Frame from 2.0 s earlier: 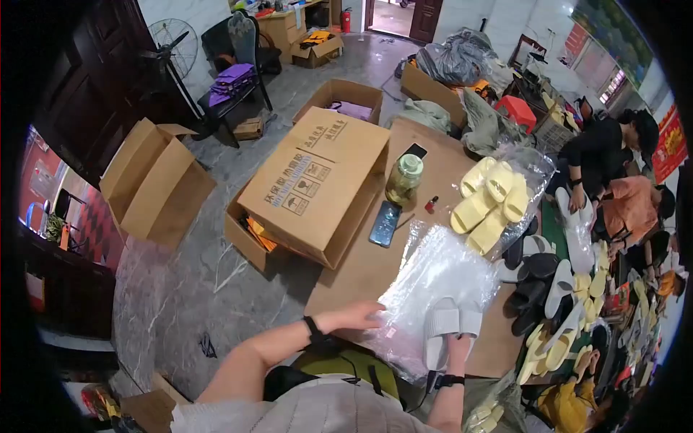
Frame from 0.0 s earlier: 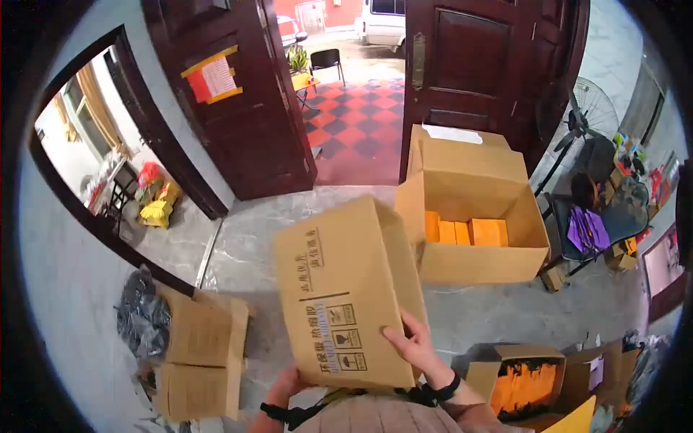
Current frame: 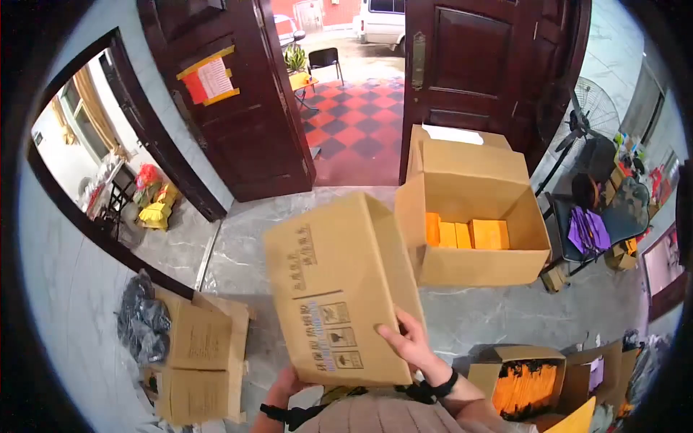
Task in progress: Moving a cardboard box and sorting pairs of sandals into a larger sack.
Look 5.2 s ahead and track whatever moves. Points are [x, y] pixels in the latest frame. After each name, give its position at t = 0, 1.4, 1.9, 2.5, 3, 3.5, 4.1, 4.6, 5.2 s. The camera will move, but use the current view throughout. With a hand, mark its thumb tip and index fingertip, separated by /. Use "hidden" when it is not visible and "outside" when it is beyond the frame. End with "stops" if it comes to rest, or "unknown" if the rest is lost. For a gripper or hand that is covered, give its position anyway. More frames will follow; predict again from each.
printed cardboard box: [341, 292] [335, 87] [345, 61] [372, 41] [398, 41] [418, 36] [442, 33] [462, 50] [462, 50]
left hand: [299, 352]/[312, 351] [313, 120]/[324, 125] unknown
right hand: [380, 329]/[379, 304] [350, 80]/[355, 76] [359, 59]/[362, 58] [380, 45]/[382, 45] [403, 39]/[407, 38] [423, 35]/[426, 35] [445, 35]/[449, 36] [468, 58]/[466, 61] [467, 59]/[464, 60]

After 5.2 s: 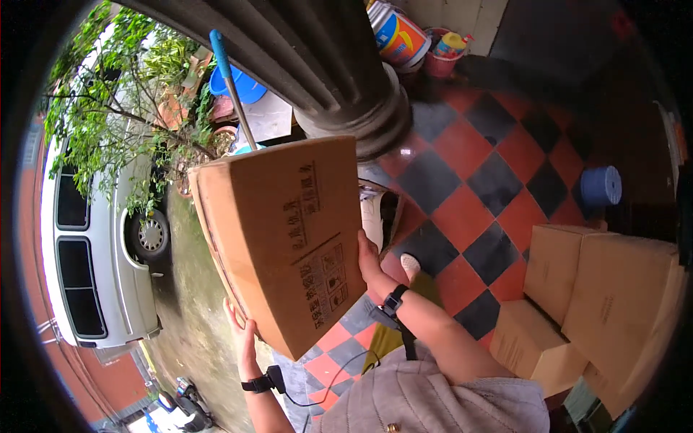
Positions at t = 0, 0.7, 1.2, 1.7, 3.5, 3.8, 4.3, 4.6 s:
printed cardboard box: [284, 240] [281, 225] [246, 255] [238, 268] [282, 214] [281, 232] [295, 261] [411, 361]
left hand: [247, 319]/[222, 300] [246, 317]/[214, 294] [201, 333]/[202, 318] [203, 350]/[204, 336] [243, 337]/[235, 324] [236, 333]/[229, 323] [229, 322]/[234, 313] [292, 313]/[299, 304]
right hand: [360, 230]/[350, 238] [356, 229]/[339, 237] [308, 263]/[307, 269] [266, 325]/[278, 310] [357, 246]/[353, 244] [340, 232]/[340, 243] [361, 310]/[366, 291] [413, 397]/[425, 386]

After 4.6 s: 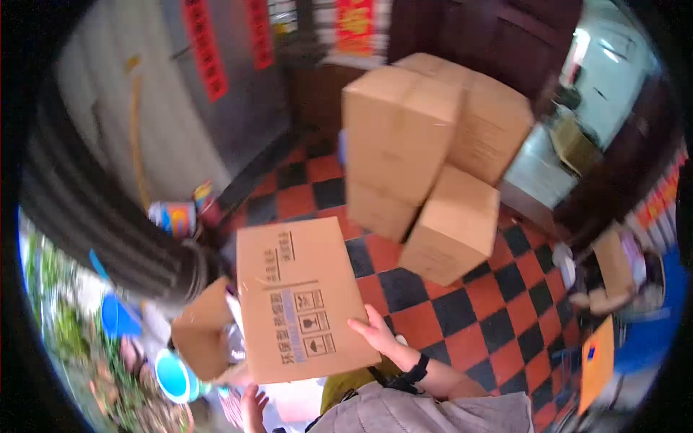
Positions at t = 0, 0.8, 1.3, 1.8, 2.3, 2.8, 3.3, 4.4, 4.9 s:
printed cardboard box: [303, 299] [573, 323] [598, 264] [600, 208] [588, 168] [592, 171] [586, 160] [577, 117] [558, 95]
left hand: [253, 384]/[256, 380] [455, 301]/[447, 286] [544, 238]/[541, 228] [577, 206]/[572, 200] [570, 171]/[567, 165] [572, 177]/[567, 171] [567, 160]/[561, 156] [558, 114]/[554, 113] [541, 94]/[538, 93]
right hand: [351, 319]/[350, 308] [564, 339]/[568, 343] [598, 282]/[599, 287] [602, 219]/[603, 222] [596, 180]/[597, 182] [600, 183]/[601, 184] [595, 168]/[595, 170] [577, 119]/[578, 122] [560, 98]/[560, 100]

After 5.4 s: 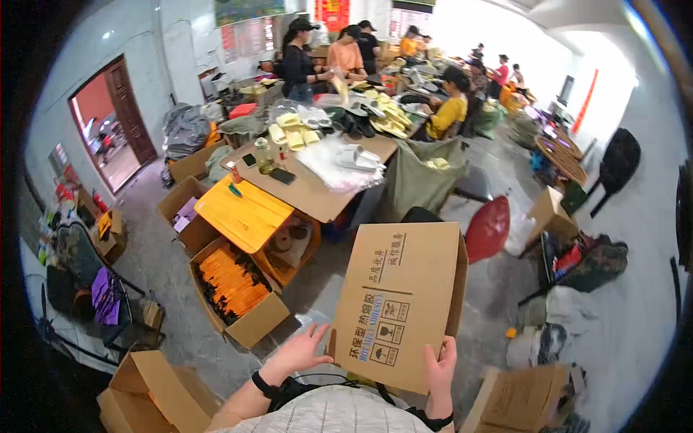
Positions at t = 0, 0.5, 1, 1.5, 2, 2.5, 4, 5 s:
printed cardboard box: [401, 303] [354, 216] [291, 195] [272, 200] [299, 195] [308, 215] [306, 209] [331, 183]
stack of clear plastic bags: [336, 165] [336, 165] [336, 165] [336, 165] [336, 165] [336, 165] [338, 184] [367, 132]
left hand: [332, 362]/[327, 326] [335, 291]/[303, 250] [259, 225]/[248, 227] [243, 234]/[236, 245] [282, 230]/[275, 239] [294, 225]/[285, 236] [294, 215]/[286, 226] [321, 193]/[309, 196]
right hand: [428, 345]/[435, 341] [392, 241]/[395, 238] [320, 194]/[320, 193] [298, 187]/[297, 187] [336, 174]/[330, 177] [352, 169]/[352, 168] [355, 166]/[361, 171] [379, 123]/[376, 123]

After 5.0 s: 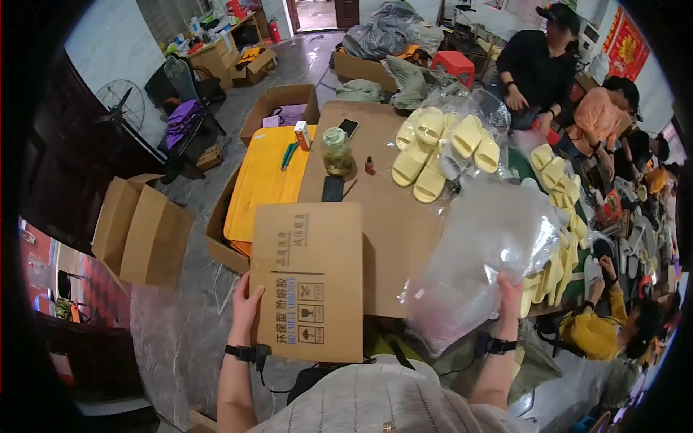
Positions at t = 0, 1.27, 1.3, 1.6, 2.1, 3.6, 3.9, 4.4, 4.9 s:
stack of clear plastic bags: [482, 260] [404, 248] [407, 249] [406, 249] [412, 247] [398, 233] [398, 242] [398, 242] [406, 241]
left hand: [261, 287]/[255, 271] [340, 245]/[350, 240] [340, 244]/[351, 240] [352, 254]/[356, 240] [363, 265]/[357, 246] [360, 256]/[344, 233] [348, 221]/[339, 207] [340, 222]/[328, 208] [422, 311]/[430, 280]
right hand: [501, 277]/[502, 269] [458, 248]/[457, 243] [458, 250]/[458, 245] [459, 236]/[470, 227] [455, 287]/[461, 279] [455, 268]/[462, 259] [457, 273]/[474, 265] [451, 269]/[463, 264] [478, 273]/[478, 271]

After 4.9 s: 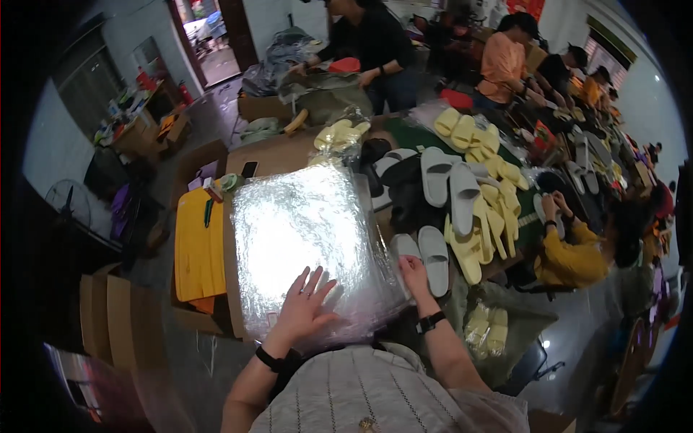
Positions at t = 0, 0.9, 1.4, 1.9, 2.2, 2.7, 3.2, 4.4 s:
pair of light grey sandals: [421, 261] [414, 261] [431, 268] [404, 306] [370, 314] [338, 298] [313, 256] [363, 265]
single clear plastic bag: hidden hidden hidden hidden [293, 257] [295, 254] [299, 255] [362, 256]
left hand: [335, 313]/[330, 282] [326, 304]/[301, 279] [324, 316]/[310, 278] [304, 288]/[306, 274] [313, 294]/[315, 275] [317, 310]/[327, 291] [312, 326]/[330, 312] [287, 287]/[272, 261]
right hand: [399, 258]/[402, 256] [404, 269]/[426, 251] [446, 265]/[449, 273] [417, 303]/[417, 292] [377, 315]/[393, 311] [342, 291]/[356, 290] [314, 252]/[329, 247] [366, 263]/[374, 263]

